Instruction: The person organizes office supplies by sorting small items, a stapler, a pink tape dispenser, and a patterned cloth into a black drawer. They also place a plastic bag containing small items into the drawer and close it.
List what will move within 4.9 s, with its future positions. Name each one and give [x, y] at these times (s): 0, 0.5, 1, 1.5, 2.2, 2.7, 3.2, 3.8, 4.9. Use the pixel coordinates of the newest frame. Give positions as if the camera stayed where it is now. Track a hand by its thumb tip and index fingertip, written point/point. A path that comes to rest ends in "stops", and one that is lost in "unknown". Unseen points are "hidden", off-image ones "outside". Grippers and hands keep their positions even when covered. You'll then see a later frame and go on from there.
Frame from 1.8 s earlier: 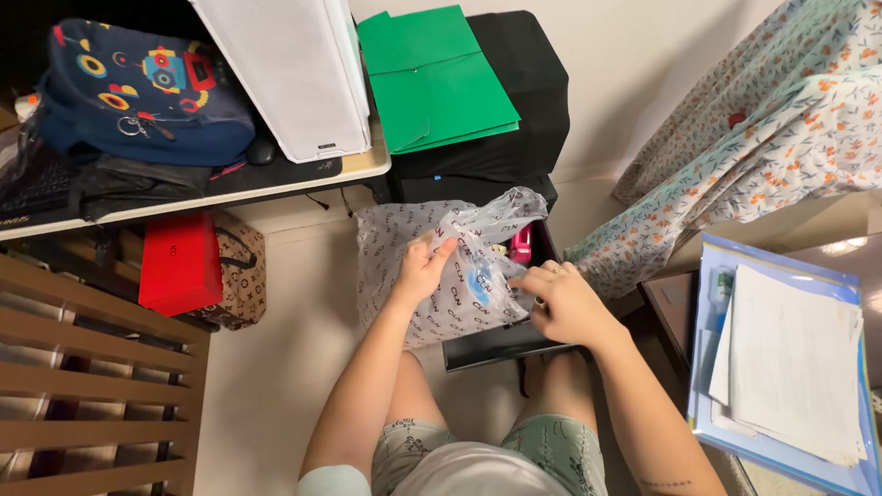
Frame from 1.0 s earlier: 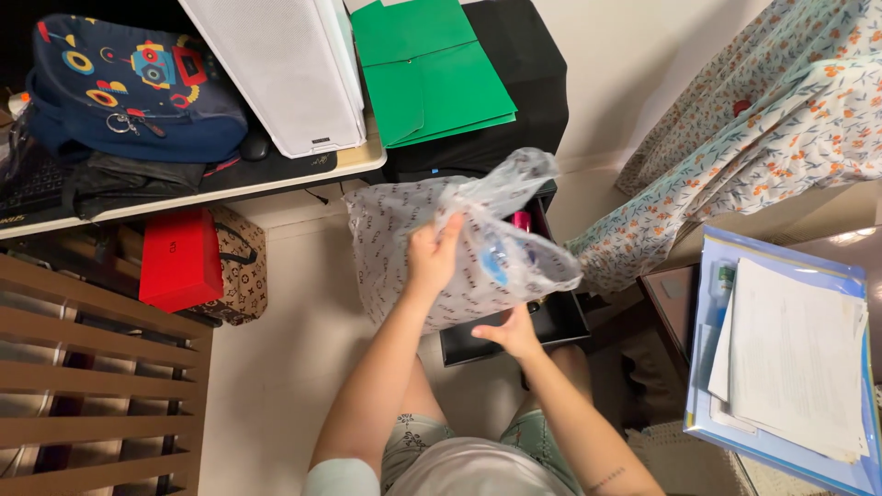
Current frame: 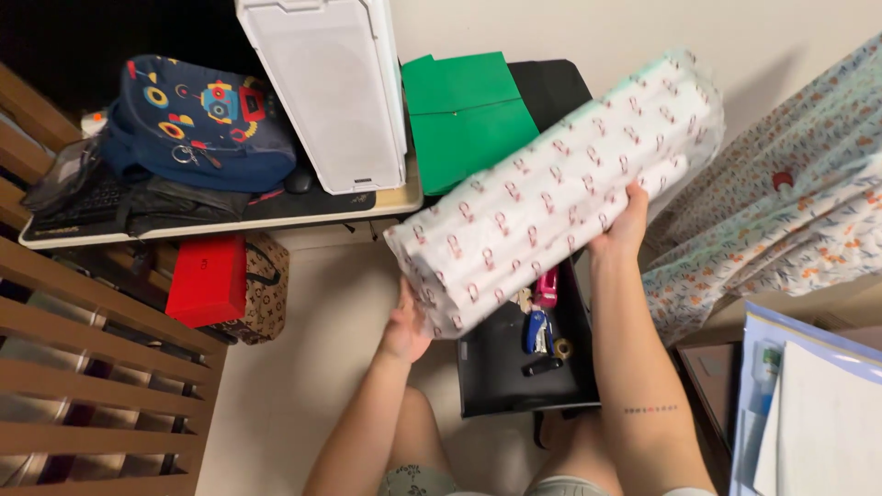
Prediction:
CLN printed plastic bag with rolls: [554, 193] [446, 99] [454, 143] stops
blue stapler: [536, 332] [536, 332] [536, 332] [527, 306] [506, 323] stops
small paper cards: [522, 298] [522, 298] [522, 298] [522, 298] [510, 277] [508, 292] [510, 298] [516, 295] [483, 339]
left hand: [391, 314]/[417, 259] [454, 169]/[427, 171] [450, 247]/[435, 229] [466, 326]/[462, 302] [466, 337]/[465, 314] [465, 338]/[465, 317] [466, 339]/[466, 317] [484, 329]/[479, 302] [479, 333]/[480, 319]
right hand: [629, 178]/[608, 158] [505, 194]/[511, 160] [557, 312]/[554, 305] [519, 333]/[541, 315] [519, 301]/[515, 279] [514, 304]/[512, 283] [510, 314]/[524, 298] [512, 305]/[518, 303] [528, 324]/[532, 321]

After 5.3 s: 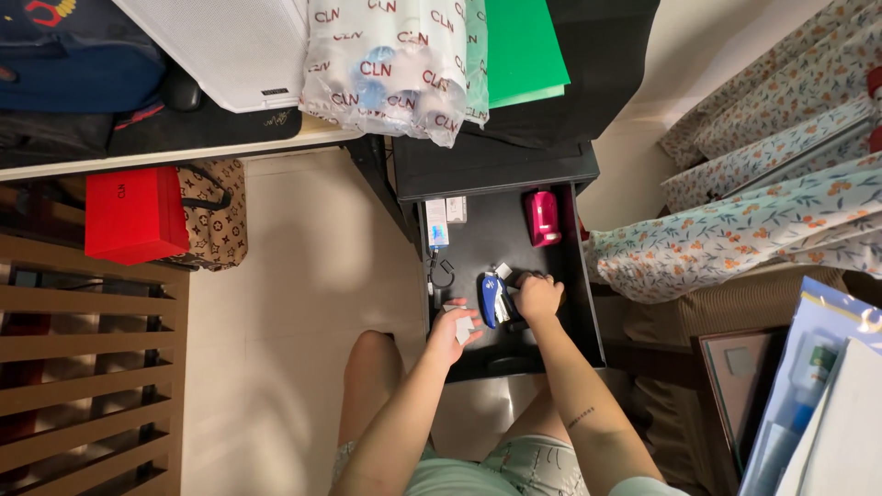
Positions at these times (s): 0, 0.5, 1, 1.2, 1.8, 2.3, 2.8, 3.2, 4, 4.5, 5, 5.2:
blue stapler: [491, 299] [487, 293] [494, 295] [471, 293] [473, 314] [474, 334] stops
small paper cards: [464, 329] hidden hidden hidden hidden hidden hidden [467, 285] [442, 301] [429, 301] [427, 277] [418, 274]
small white square piece: [503, 270] [503, 270] [503, 270] [503, 270] [503, 270] [499, 276] [507, 268] [476, 263] hidden hidden hidden hidden
left hand: [466, 312]/[464, 299] [496, 313]/[472, 299] [506, 310]/[487, 307] [485, 305]/[467, 302] [476, 302]/[473, 278] [487, 284]/[483, 277] [493, 277]/[487, 273] [472, 271]/[473, 237] [447, 275]/[462, 229] [429, 282]/[443, 222] [429, 273]/[444, 224] [419, 275]/[424, 244]
right hand: [517, 294]/[521, 283] [514, 297]/[517, 292] [517, 297]/[517, 287] [510, 301]/[515, 289] [503, 288]/[507, 281] [495, 280]/[504, 272] [506, 267]/[510, 262] [481, 259]/[478, 244] [435, 337]/[421, 249] [434, 337]/[406, 266] [440, 287]/[441, 246] [482, 253]/[487, 238]

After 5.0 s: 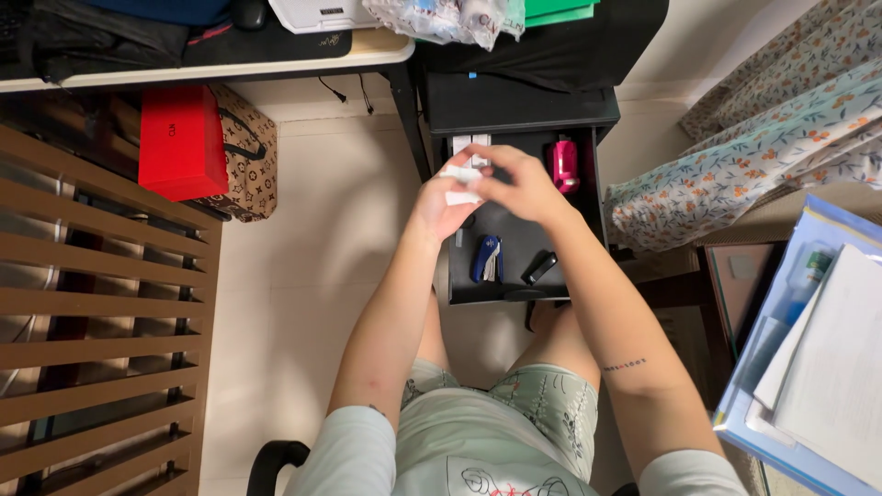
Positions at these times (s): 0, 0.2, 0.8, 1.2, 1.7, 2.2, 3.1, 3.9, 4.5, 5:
small paper cards: [462, 186] [450, 194] [447, 211] [445, 227] [467, 222] [485, 232] [483, 247] [476, 256] [465, 286] [487, 291]
short black cable: [467, 225] [467, 225] [478, 209] [495, 212] [503, 204] [510, 218] [488, 242] [476, 233] [459, 262] [471, 260]
left hand: [461, 188]/[476, 149] [450, 196]/[456, 171] [451, 206]/[460, 195] [456, 217]/[448, 211] [491, 220]/[488, 199] [511, 222]/[514, 223] [470, 203]/[480, 224] [511, 246]/[508, 247] [497, 271]/[496, 282] [510, 264]/[512, 275]
right hand: [474, 189]/[476, 157] [505, 189]/[510, 177] [483, 222]/[486, 214] [487, 217]/[489, 203] [520, 216]/[527, 200] [529, 235]/[540, 221] [509, 263]/[513, 242] [536, 252]/[533, 236] [535, 262]/[519, 265] [558, 264]/[542, 268]

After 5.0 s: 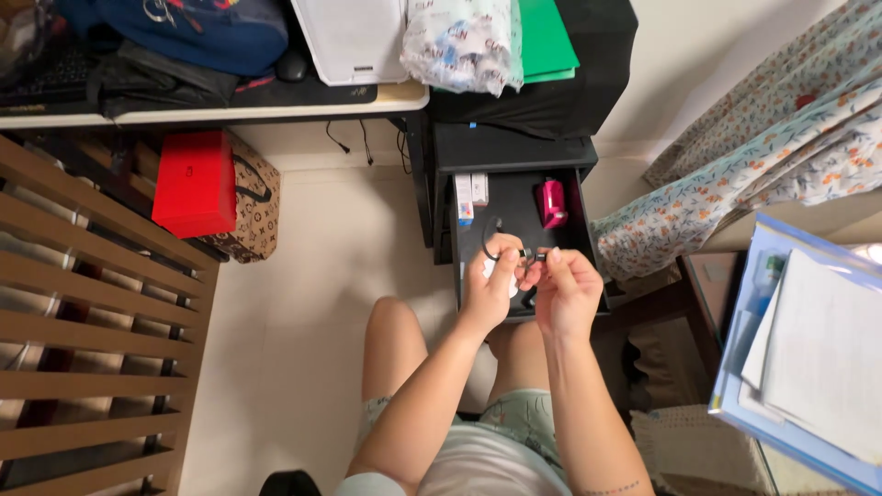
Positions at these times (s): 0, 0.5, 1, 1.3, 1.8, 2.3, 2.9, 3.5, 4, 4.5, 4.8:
small paper cards: [499, 277] [505, 258] [510, 269] [511, 266] [500, 262] [496, 262] [503, 256] [518, 251] [524, 241] [537, 242] [542, 247]
short black cable: [488, 245] [491, 223] [495, 231] [498, 234] [496, 241] [492, 241] [503, 237] [515, 232] [524, 222] [528, 228] [535, 233]
left hand: [518, 252]/[519, 262] [523, 239]/[533, 245] [526, 251]/[535, 260] [533, 250]/[537, 258] [529, 248]/[529, 254] [520, 243]/[522, 253] [529, 241]/[527, 251] [546, 235]/[541, 243] [548, 224]/[541, 230] [566, 223]/[561, 225] [573, 227]/[570, 225]
right hand: [556, 253]/[543, 258] [574, 240]/[557, 245] [570, 256]/[555, 254] [578, 247]/[561, 246] [564, 240]/[551, 241] [542, 242]/[536, 243] [556, 238]/[546, 238] [575, 240]/[562, 239] [572, 230]/[562, 231] [601, 230]/[586, 229] [606, 230]/[592, 231]

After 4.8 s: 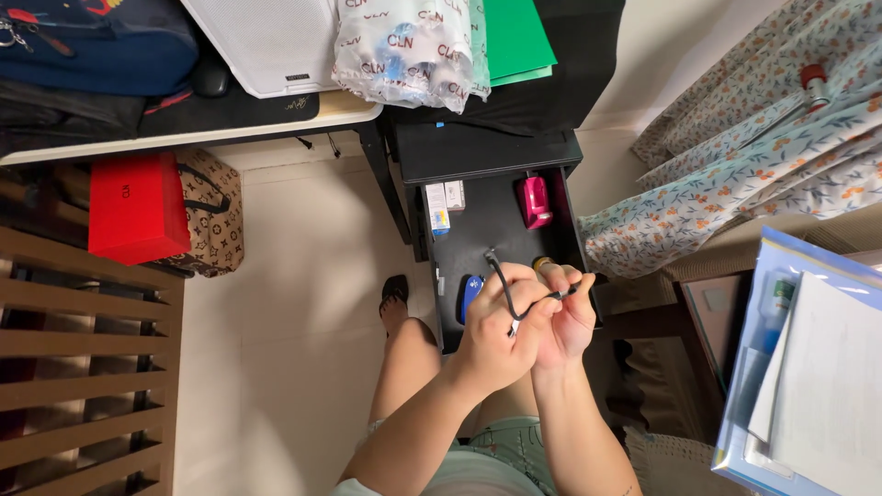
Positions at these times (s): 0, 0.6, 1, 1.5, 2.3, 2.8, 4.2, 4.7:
pink tape dispenser: [535, 201] [535, 201] [535, 201] [535, 201] [535, 201] [535, 201] [531, 184] [531, 182]
small paper cards: [514, 328] [503, 315] [490, 303] [485, 296] hidden hidden [468, 277] [467, 264]
short black cable: [509, 296] [506, 281] [483, 276] [482, 268] [485, 252] hidden [462, 297] [462, 297]
left hand: [550, 302]/[546, 300] [535, 292]/[529, 289] [518, 277]/[511, 281] [514, 275]/[508, 282] [509, 259]/[504, 269] [468, 242]/[459, 245] [473, 269]/[482, 261] [476, 268]/[486, 261]
right hand: [592, 280]/[576, 285] [573, 273]/[562, 282] [549, 264]/[540, 265] [540, 264]/[530, 265] [527, 259]/[519, 261] [533, 238]/[536, 259] [517, 221]/[534, 187] [520, 217]/[519, 206]

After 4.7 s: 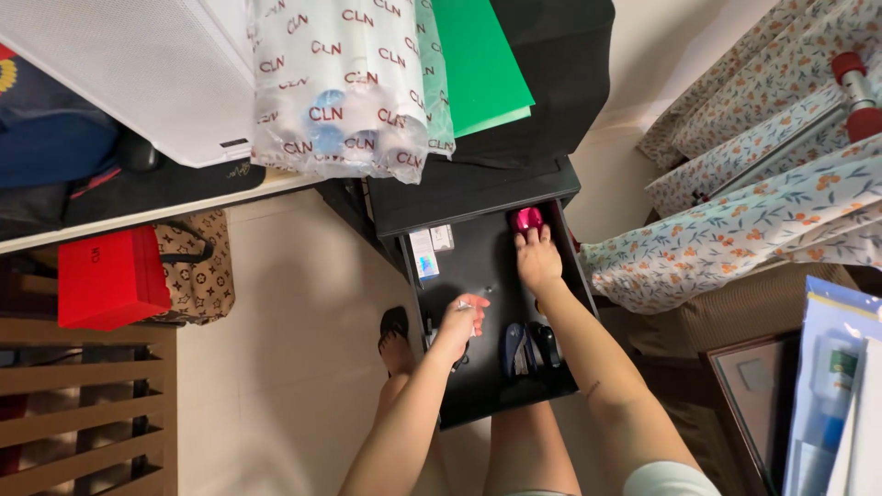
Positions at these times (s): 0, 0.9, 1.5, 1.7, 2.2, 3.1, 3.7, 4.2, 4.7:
pink tape dispenser: [528, 223] [542, 296] stops
small black adapter: hidden hidden hidden hidden hidden [482, 266] [478, 319] [471, 338] [471, 338]
left hand: [475, 313]/[486, 304] [469, 315]/[477, 303] [462, 312]/[472, 299] [460, 313]/[469, 299] [461, 313]/[468, 299] [453, 313]/[462, 292] [448, 314]/[464, 288] [467, 306]/[468, 278] [461, 301]/[464, 272]
right hand: [522, 248]/[520, 235] [509, 249]/[524, 220] [516, 234]/[517, 213] [514, 224]/[514, 217] [534, 259]/[537, 229] [482, 275]/[485, 258] [486, 329]/[488, 318] [504, 236]/[517, 227] [503, 238]/[507, 236]

